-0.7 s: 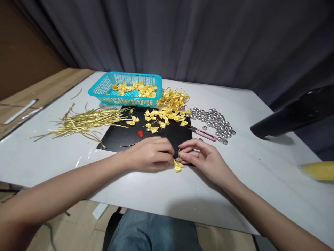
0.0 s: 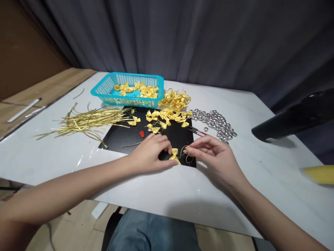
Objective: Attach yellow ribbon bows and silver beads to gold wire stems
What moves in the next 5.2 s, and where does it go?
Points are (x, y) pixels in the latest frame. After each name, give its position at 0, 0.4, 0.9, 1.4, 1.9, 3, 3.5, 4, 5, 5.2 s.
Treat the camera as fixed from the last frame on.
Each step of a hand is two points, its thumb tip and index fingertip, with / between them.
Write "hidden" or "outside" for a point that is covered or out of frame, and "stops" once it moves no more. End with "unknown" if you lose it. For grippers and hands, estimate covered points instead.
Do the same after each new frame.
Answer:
thin gold wire: (184, 152) (182, 151) (181, 161) (181, 161) (181, 162) (182, 151) (182, 149) (182, 148) (185, 147) (185, 147)
left hand: (179, 164)/(170, 155) (178, 159)/(178, 158) (178, 160)/(174, 156) (178, 160)/(171, 157) (178, 160)/(171, 158) (177, 159)/(171, 158) (174, 153)/(170, 155) (172, 151)/(169, 149) (171, 155)/(167, 155) (170, 155)/(167, 154)
right hand: (187, 150)/(192, 148) (183, 155)/(183, 156) (183, 152)/(182, 155) (186, 153)/(181, 157) (186, 153)/(182, 158) (184, 155)/(181, 161) (184, 157)/(182, 157) (186, 157)/(186, 162) (187, 161)/(186, 170) (186, 160)/(184, 168)

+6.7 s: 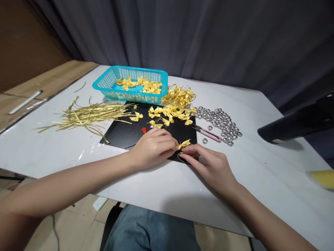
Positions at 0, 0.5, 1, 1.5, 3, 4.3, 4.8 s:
yellow ribbon bow: (183, 144) (183, 146) (182, 148) (182, 153) (188, 170) (174, 172) (174, 171)
thin gold wire: (181, 158) (186, 160) (181, 158) (186, 164) (195, 163) (193, 152) (194, 152)
left hand: (177, 147)/(176, 152) (176, 147)/(179, 149) (175, 152)/(175, 154) (178, 150)/(181, 154) (179, 167)/(185, 169) (180, 155)/(178, 158) (181, 152)/(178, 156)
right hand: (184, 155)/(182, 155) (193, 146)/(193, 142) (188, 155)/(182, 156) (184, 149)/(184, 147) (300, 112)/(308, 112) (205, 137)/(202, 135) (203, 143)/(202, 144)

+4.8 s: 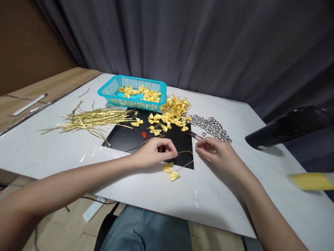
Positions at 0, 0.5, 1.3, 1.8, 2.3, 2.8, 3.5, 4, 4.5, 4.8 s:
thin gold wire: (189, 154) (190, 154) (186, 163) (187, 154) (187, 155) (188, 157) (194, 154) (194, 143) (181, 152) (186, 161)
silver bead: (197, 147) (193, 147) (184, 151) (188, 150) (195, 151) (196, 156) (212, 145) (208, 146) (188, 151) (185, 148)
left hand: (178, 154)/(175, 158) (179, 153)/(171, 156) (173, 150)/(170, 153) (175, 143)/(170, 147) (178, 146)/(173, 143) (185, 164)/(185, 156) (184, 154)/(183, 159) (171, 131)/(172, 133) (170, 130)/(171, 132) (183, 151)/(177, 155)
right hand: (197, 148)/(197, 149) (193, 149)/(193, 147) (184, 151)/(181, 149) (188, 149)/(186, 154) (196, 146)/(192, 150) (194, 152)/(190, 156) (213, 139)/(208, 140) (209, 141)/(205, 143) (186, 149)/(182, 143) (184, 152)/(182, 144)

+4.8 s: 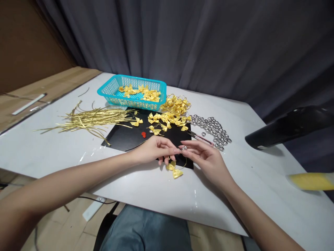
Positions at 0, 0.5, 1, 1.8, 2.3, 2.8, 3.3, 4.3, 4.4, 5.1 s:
yellow ribbon bow: (175, 169) (175, 170) (175, 170) (175, 170) (186, 166) (183, 180) (181, 184) stops
thin gold wire: (185, 160) (185, 161) (185, 161) (186, 152) (198, 156) (188, 173) hidden hidden hidden hidden
left hand: (182, 151)/(176, 155) (184, 155)/(178, 158) (183, 156)/(179, 156) (182, 157)/(179, 155) (178, 170)/(184, 165) (176, 181)/(176, 182) (175, 179)/(178, 182) (178, 179)/(177, 182) (178, 179)/(177, 181) (180, 179)/(177, 179)
right hand: (183, 152)/(182, 144) (182, 154)/(181, 144) (183, 154)/(183, 140) (201, 136)/(201, 138) (207, 139)/(207, 137) (192, 169)/(190, 172) (181, 177)/(182, 184) stops

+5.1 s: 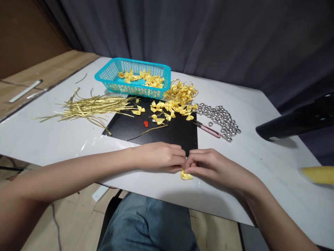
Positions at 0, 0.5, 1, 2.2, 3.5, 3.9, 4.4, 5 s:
yellow ribbon bow: (186, 175) (186, 174) (187, 174) (185, 170) stops
left hand: (185, 169)/(181, 169) (184, 169)/(181, 170) (184, 169)/(181, 170) (181, 167)/(181, 170) (180, 166)/(180, 171) (180, 167)/(181, 171) (179, 165)/(180, 169) (184, 167)/(180, 169)
right hand: (185, 168)/(187, 174) (190, 165)/(191, 170) (190, 165)/(192, 172) (189, 163)/(191, 169) (194, 162)/(194, 167) (190, 164)/(191, 170) stops

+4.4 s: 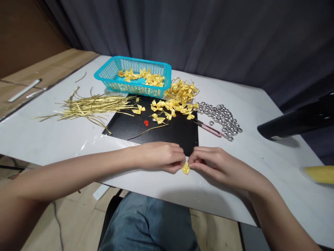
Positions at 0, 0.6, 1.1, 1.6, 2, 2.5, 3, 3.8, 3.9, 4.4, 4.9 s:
yellow ribbon bow: (186, 168) (186, 170) (186, 171) (186, 171) (186, 171) (186, 172) (189, 168) (189, 142) (188, 145) (186, 148) (181, 148)
left hand: (180, 165)/(180, 168) (184, 167)/(181, 168) (182, 166)/(182, 170) (182, 166)/(180, 170) (182, 166)/(181, 169) (184, 167)/(181, 169) (185, 168)/(185, 168) (193, 143)/(186, 146) (193, 144)/(185, 147) (190, 149)/(181, 148) (181, 150)/(176, 149)
right hand: (190, 163)/(191, 169) (189, 164)/(192, 171) (190, 164)/(191, 172) (190, 165)/(192, 172) (190, 165)/(192, 172) (188, 166)/(190, 172) (195, 160)/(195, 166) (192, 144)/(192, 146) (191, 145)/(190, 146) (196, 143)/(193, 141) (226, 128)/(225, 133)

